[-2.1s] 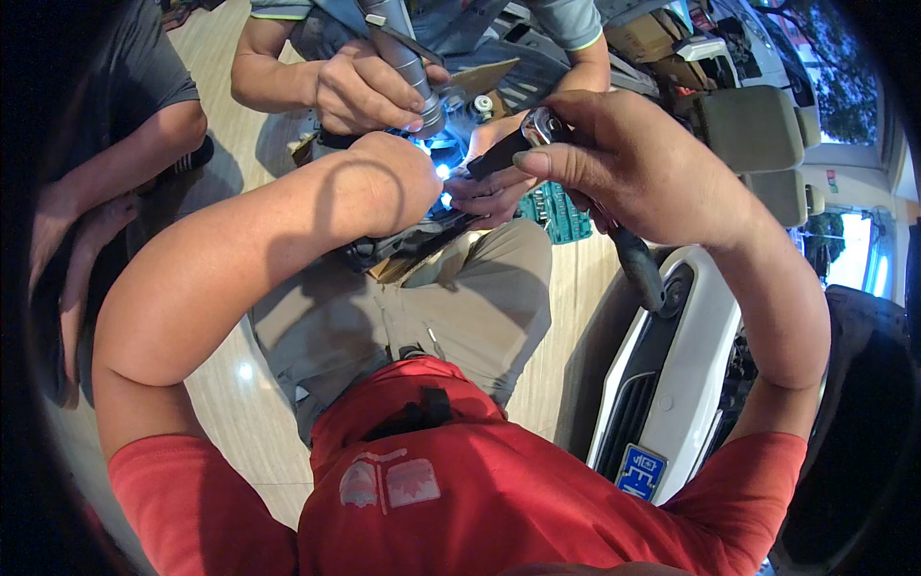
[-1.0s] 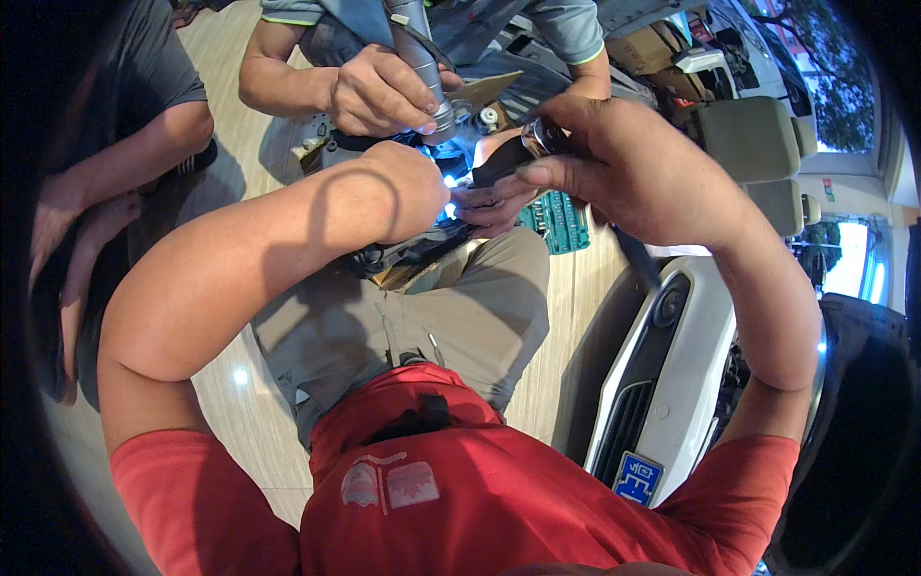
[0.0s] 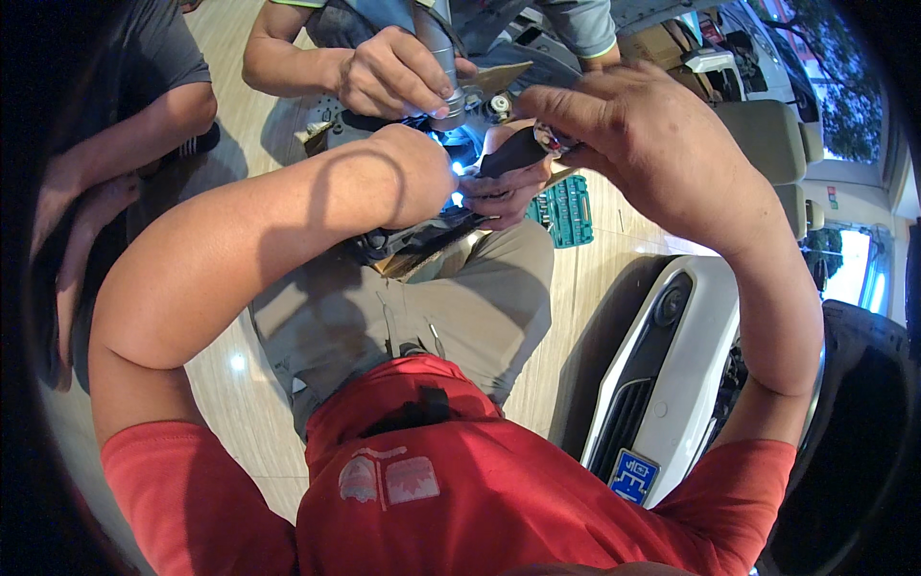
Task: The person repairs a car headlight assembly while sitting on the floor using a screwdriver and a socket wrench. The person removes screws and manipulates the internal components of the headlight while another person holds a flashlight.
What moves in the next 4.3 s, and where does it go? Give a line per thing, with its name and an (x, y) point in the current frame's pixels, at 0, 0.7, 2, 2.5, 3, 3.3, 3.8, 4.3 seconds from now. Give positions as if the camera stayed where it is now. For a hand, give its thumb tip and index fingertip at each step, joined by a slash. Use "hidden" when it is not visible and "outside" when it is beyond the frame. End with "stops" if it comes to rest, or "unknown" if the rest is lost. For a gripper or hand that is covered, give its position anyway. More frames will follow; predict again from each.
ratchet wrench with black screwdriver attachment: (547, 138) (558, 129) (545, 124) (558, 141) (562, 144) (562, 155) (539, 166) (541, 163)
right hand: (562, 140)/(534, 98) (545, 160)/(543, 128) (551, 145)/(544, 108) (559, 176)/(545, 125) (561, 185)/(546, 128) (579, 157)/(546, 127) (570, 162)/(526, 126) (573, 160)/(536, 114)

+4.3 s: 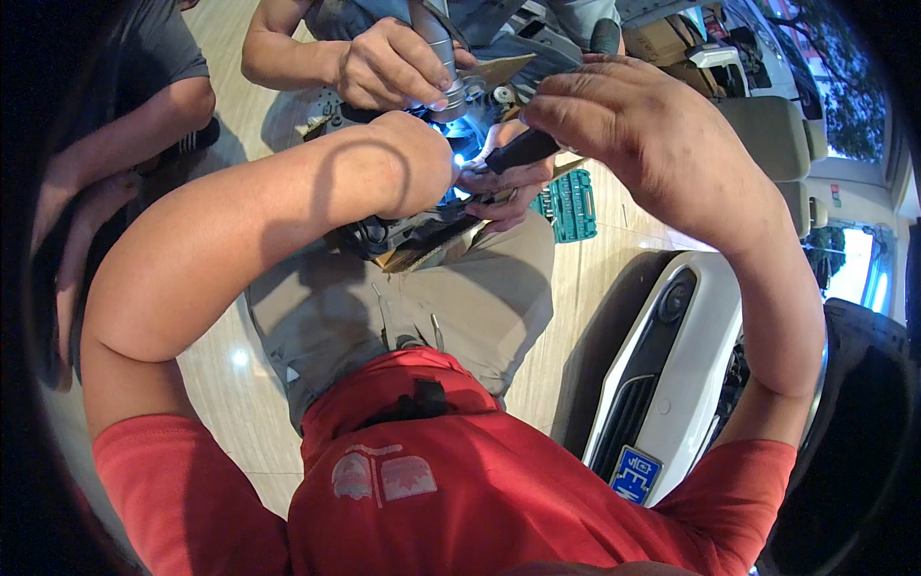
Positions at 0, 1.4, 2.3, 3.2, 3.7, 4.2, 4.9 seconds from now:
ratchet wrench with black screwdriver attachment: (540, 144) (557, 125) (564, 99) (570, 126) (539, 137) (560, 122) (547, 99)
right hand: (573, 141)/(534, 93) (565, 165)/(545, 112) (554, 133)/(568, 118) (572, 127)/(542, 87) (582, 129)/(534, 92) (567, 126)/(544, 74) (557, 129)/(541, 79)

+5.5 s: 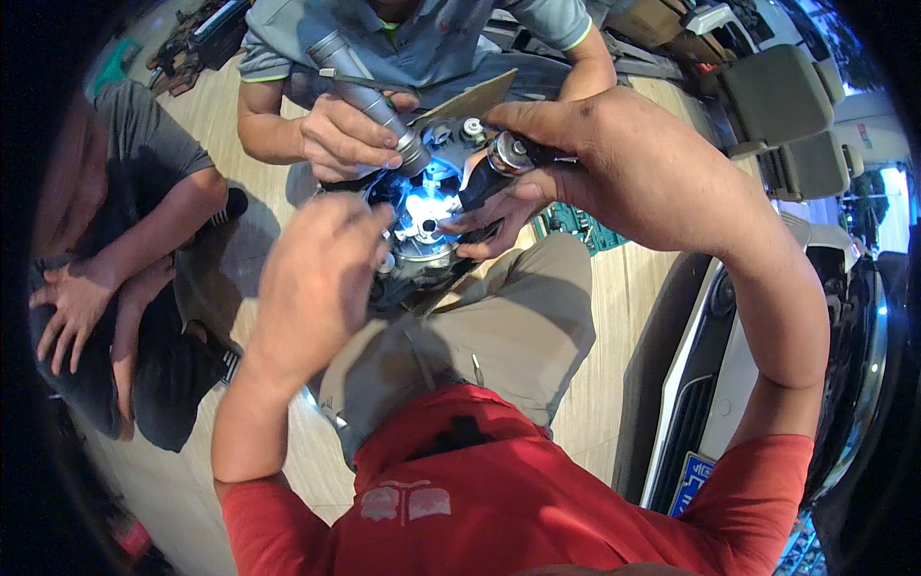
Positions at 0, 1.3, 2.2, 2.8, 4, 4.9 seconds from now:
ratchet wrench with black screwdriver attachment: (512, 151) (519, 164) (516, 148) (533, 143) (523, 160) (524, 136)
left hand: (372, 258)/(384, 215) (410, 293)/(429, 253) (436, 276)/(433, 219) (446, 284)/(438, 223) (442, 283)/(440, 232) (453, 285)/(438, 235)
right hand: (538, 186)/(503, 119) (535, 213)/(503, 130) (537, 187)/(512, 125) (549, 182)/(515, 113) (565, 161)/(504, 127) (526, 176)/(529, 140)

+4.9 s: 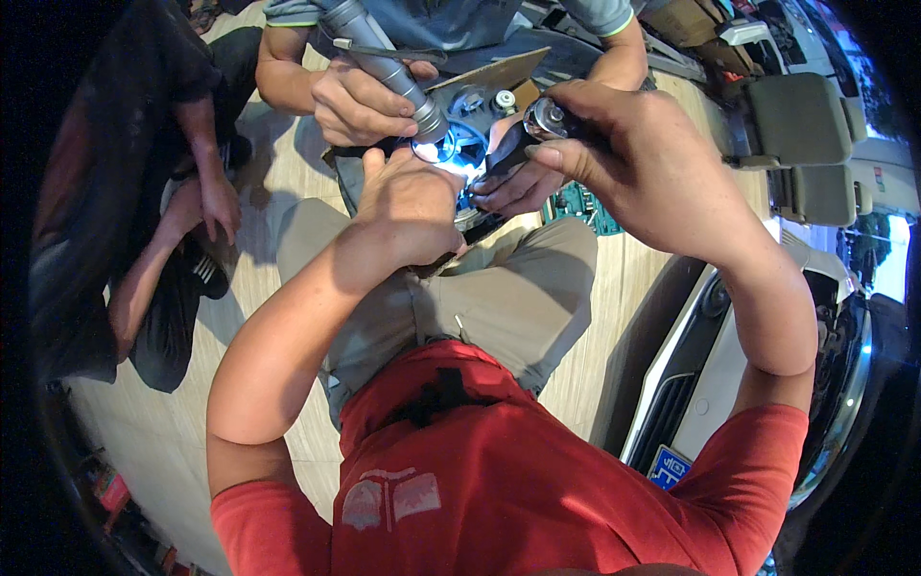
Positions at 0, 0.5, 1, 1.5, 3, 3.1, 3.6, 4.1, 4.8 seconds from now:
ratchet wrench with black screwdriver attachment: (548, 120) (545, 143) (533, 138) (535, 135) (520, 136) (520, 141) (650, 95) (552, 142) (721, 218)
left hand: (457, 247)/(448, 199) (412, 270)/(426, 226) (416, 255)/(423, 229) (416, 254)/(422, 229) (415, 251)/(424, 231) (415, 249)/(424, 230) (410, 249)/(417, 227) (421, 259)/(424, 232) (428, 257)/(426, 225)
right hand: (545, 156)/(552, 123) (577, 150)/(534, 104) (549, 177)/(523, 103) (550, 168)/(542, 113) (525, 173)/(538, 122) (528, 168)/(539, 122) (527, 172)/(535, 119) (556, 168)/(531, 111) (727, 223)/(717, 204)

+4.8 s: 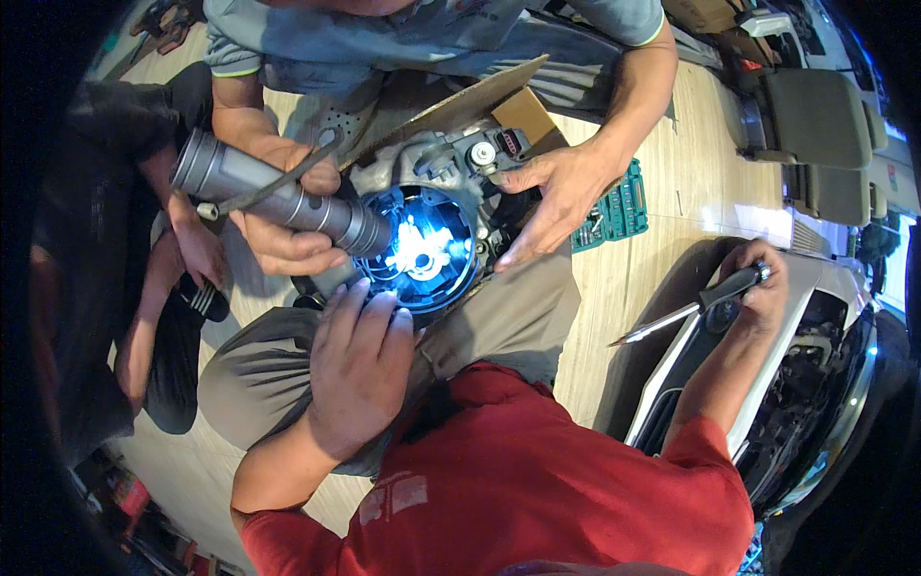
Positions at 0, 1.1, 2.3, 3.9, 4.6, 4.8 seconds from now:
left hand: (406, 343)/(400, 313) (396, 334)/(399, 296) (414, 332)/(405, 285) (410, 332)/(409, 279) (410, 337)/(416, 297) (404, 345)/(410, 300)
right hand: (744, 295)/(738, 259) (546, 308)/(540, 307) (562, 274)/(565, 277) (578, 268)/(582, 269) (580, 268)/(582, 267) (591, 249)/(591, 250)

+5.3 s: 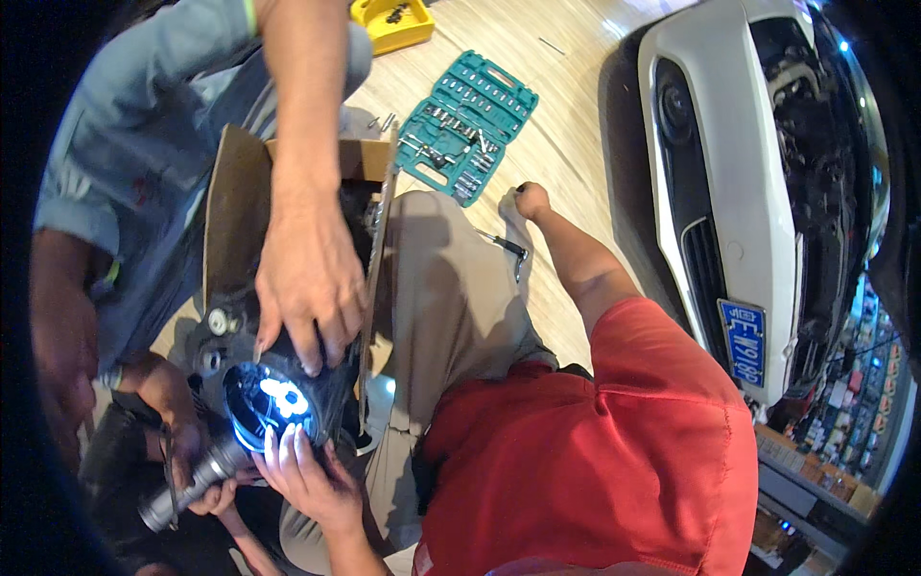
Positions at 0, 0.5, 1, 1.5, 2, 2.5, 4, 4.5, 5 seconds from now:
small metal socket bit: hidden hidden hidden (498, 167) (378, 241) hidden hidden (330, 277) (539, 196)
left hand: (321, 445)/(294, 428) (315, 447)/(288, 435) (329, 446)/(301, 426) (337, 440)/(308, 423) (335, 438)/(310, 421) (337, 439)/(313, 421) (348, 439)/(324, 416) (339, 435)/(314, 411) (313, 437)/(290, 423)
right hand: (513, 195)/(516, 193) (492, 211)/(496, 211) (496, 229)/(502, 232) (494, 165)/(494, 165) (376, 246)/(350, 239) (331, 378)/(300, 382) (327, 385)/(327, 375) (341, 306)/(326, 268) (535, 195)/(538, 200)

